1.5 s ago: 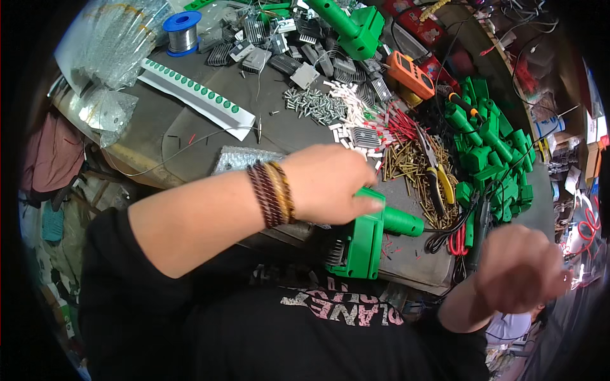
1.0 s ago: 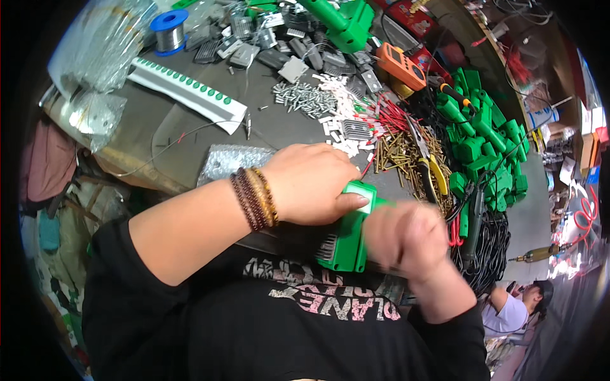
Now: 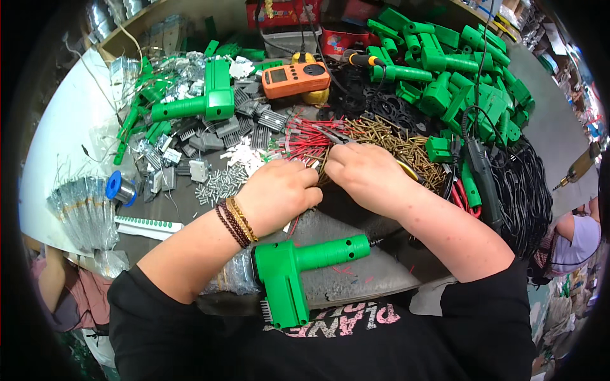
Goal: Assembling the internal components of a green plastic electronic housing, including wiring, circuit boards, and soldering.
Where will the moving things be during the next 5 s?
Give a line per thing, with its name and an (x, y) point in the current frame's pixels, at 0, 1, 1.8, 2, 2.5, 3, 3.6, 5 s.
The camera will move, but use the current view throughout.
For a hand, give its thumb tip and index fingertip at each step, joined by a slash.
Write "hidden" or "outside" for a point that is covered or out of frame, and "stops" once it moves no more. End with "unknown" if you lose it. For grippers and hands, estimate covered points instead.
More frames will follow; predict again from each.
long brass screw: hidden (381, 289) (309, 277) (308, 276) (303, 271) stops
left hand: (303, 200)/(308, 196) (301, 230)/(310, 212) (305, 242)/(317, 223) (274, 214)/(272, 187) (227, 199)/(222, 188) (227, 202)/(221, 194) (282, 329)/(286, 323) (207, 202)/(201, 200)
right hand: (338, 176)/(337, 173) (382, 293)/(387, 286) (334, 289)/(318, 275) (328, 270)/(311, 259) (299, 171)/(301, 165) (254, 176)/(246, 176) (330, 328)/(308, 326) (312, 204)/(302, 197)

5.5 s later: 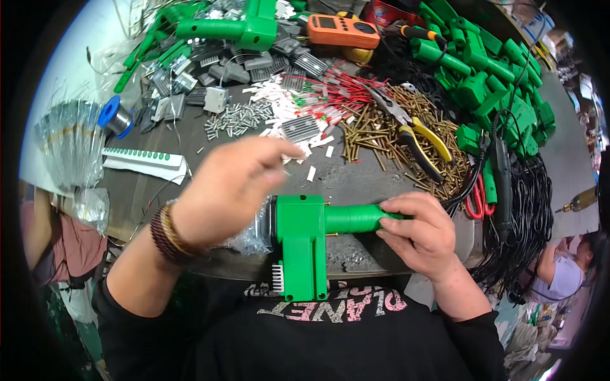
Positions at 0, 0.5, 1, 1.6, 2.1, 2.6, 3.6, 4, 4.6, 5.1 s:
green housing assembly with power cord and wrapped plate: (301, 227) (297, 233) (301, 231) (332, 229) (344, 230) (361, 225) (360, 221) (339, 242) stops
black electric screwdriver: (501, 183) (501, 183) (501, 183) (504, 178) (512, 229) (522, 219) (521, 186) (506, 291) (459, 301) (428, 325)
left hand: (273, 174)/(277, 154) (288, 206)/(289, 199) (291, 204)/(295, 196) (341, 247)/(369, 208) (346, 241)/(374, 207) (346, 234)/(356, 211) (350, 226)/(359, 200) (361, 200)/(361, 182) (360, 198)/(359, 186) (370, 200)/(361, 192)
right hand: (379, 233)/(388, 222) (376, 223)/(380, 210) (378, 237)/(385, 226) (497, 188)/(510, 170) (467, 277)/(505, 200) (445, 304)/(484, 177) (513, 267)/(521, 127) (471, 380)/(537, 297) outside/(429, 354) outside

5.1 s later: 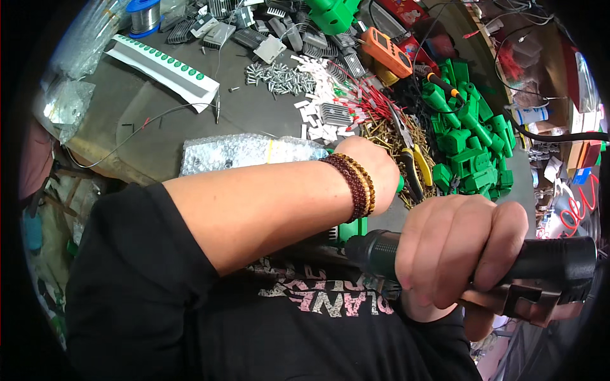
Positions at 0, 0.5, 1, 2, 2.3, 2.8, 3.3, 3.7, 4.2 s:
green housing assembly with power cord and wrapped plate: (353, 227) (350, 218) (343, 214) (345, 221) (338, 218) stops
black electric screwdriver: (481, 265) (523, 225) (497, 140) (454, 244) (423, 250) (420, 250) (417, 252) (418, 253) (426, 243)
long brass screw: hidden hidden hidden (354, 243) (342, 243) (342, 240) hidden hidden hidden
left hand: (375, 196)/(365, 188) (349, 208)/(340, 182) (352, 212)/(332, 177) (308, 229)/(341, 188) (304, 228)/(334, 186) (300, 229)/(332, 186) (309, 226)/(344, 187) stops
right hand: (463, 345)/(490, 277) (524, 303)/(563, 255) (527, 208)/(479, 122) (493, 252)/(490, 225) (459, 258)/(460, 234) (455, 261)/(457, 237) (452, 266)/(448, 247) (454, 269)/(453, 249) (462, 260)/(466, 236)

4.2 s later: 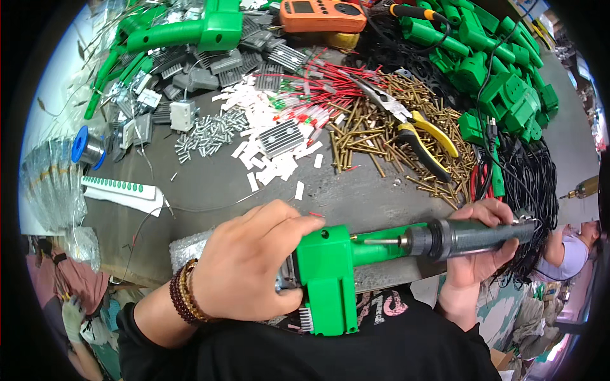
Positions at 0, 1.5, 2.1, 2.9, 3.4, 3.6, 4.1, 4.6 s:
green housing assembly with power cord and wrapped plate: (325, 259) (325, 263) (304, 250) (226, 316) (162, 320) (156, 318) (171, 294) (173, 305)
black electric screwdriver: (467, 237) (468, 223) (547, 163) stops
left hand: (296, 279)/(319, 225) (298, 279)/(326, 212) (262, 281)/(263, 226) (181, 355)/(173, 304) (164, 346)/(160, 337) (100, 340)/(112, 348) (176, 306)/(172, 307) (196, 301)/(191, 294)
right hand: (515, 257)/(519, 214) (517, 246)/(516, 195) (497, 160)/(492, 145) (511, 176)/(507, 166) outside outside outside outside

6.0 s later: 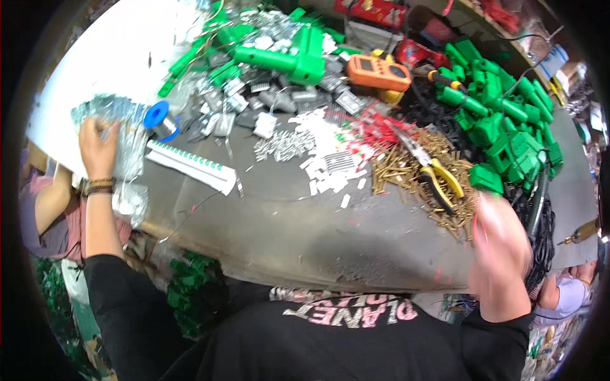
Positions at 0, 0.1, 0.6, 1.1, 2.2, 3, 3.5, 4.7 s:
green plastic housing body: (301, 63) (301, 63) (301, 63) (301, 63) (301, 63) (330, 115) (308, 201) (363, 238)
bubble-wrapped metal heating plate: (100, 116) (91, 105) (283, 246) (282, 241) (281, 245) (301, 252) stops
black plastic spacer ring: hidden hidden (433, 113) (425, 258) (380, 261) (358, 261) hidden hidden
left hand: (115, 121)/(102, 127) (115, 119)/(103, 126) (350, 278)/(355, 243) (375, 263)/(377, 259) (358, 277)/(369, 238) (266, 187)/(236, 131) (275, 164)/(290, 131) (350, 234)/(356, 209)
right hand: (462, 246)/(469, 219) (466, 172)/(460, 158) (432, 122)/(436, 118) (413, 276)/(414, 264) (384, 281)/(390, 245) (328, 114)/(326, 73) (468, 177)/(469, 157) (414, 278)/(409, 266)

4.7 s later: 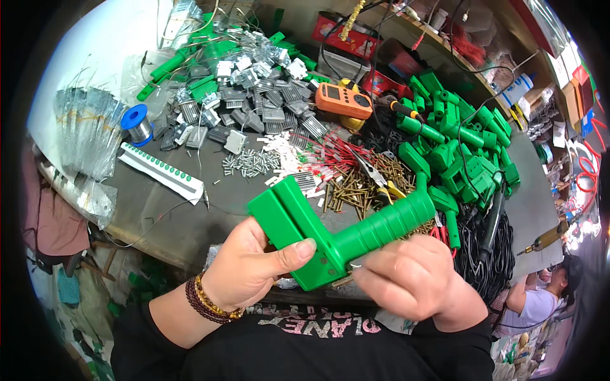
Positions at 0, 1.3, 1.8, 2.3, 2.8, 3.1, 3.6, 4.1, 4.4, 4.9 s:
black electric screwdriver: (493, 227) (493, 227) (493, 227) (493, 227) (493, 227) (492, 212) (457, 288) (427, 283) (423, 283) (421, 285)
green plastic housing body: (319, 246) (297, 210) (360, 234) (339, 257) (331, 260) (334, 263) (341, 267) (335, 267) stops
bubble-wrapped metal heating plate: (221, 259) (221, 259) (295, 264) (236, 260) (236, 257) (237, 256) (241, 257) stops
left hand: (308, 242)/(312, 220) (313, 238)/(325, 211) (323, 287)/(343, 228) (315, 291)/(318, 242) (325, 284)/(341, 250) (336, 293)/(340, 259) (339, 291)/(343, 257) (335, 288)/(340, 257) (335, 287)/(342, 257) (332, 282)/(346, 257)
right hand: (370, 283)/(365, 270) (358, 251)/(343, 212) (411, 252)/(390, 231) (375, 274)/(361, 257) (374, 274)/(372, 254) (480, 226)/(500, 220) (459, 309)/(465, 279) (460, 283)/(456, 256) (456, 286)/(451, 261) (451, 290)/(444, 270)

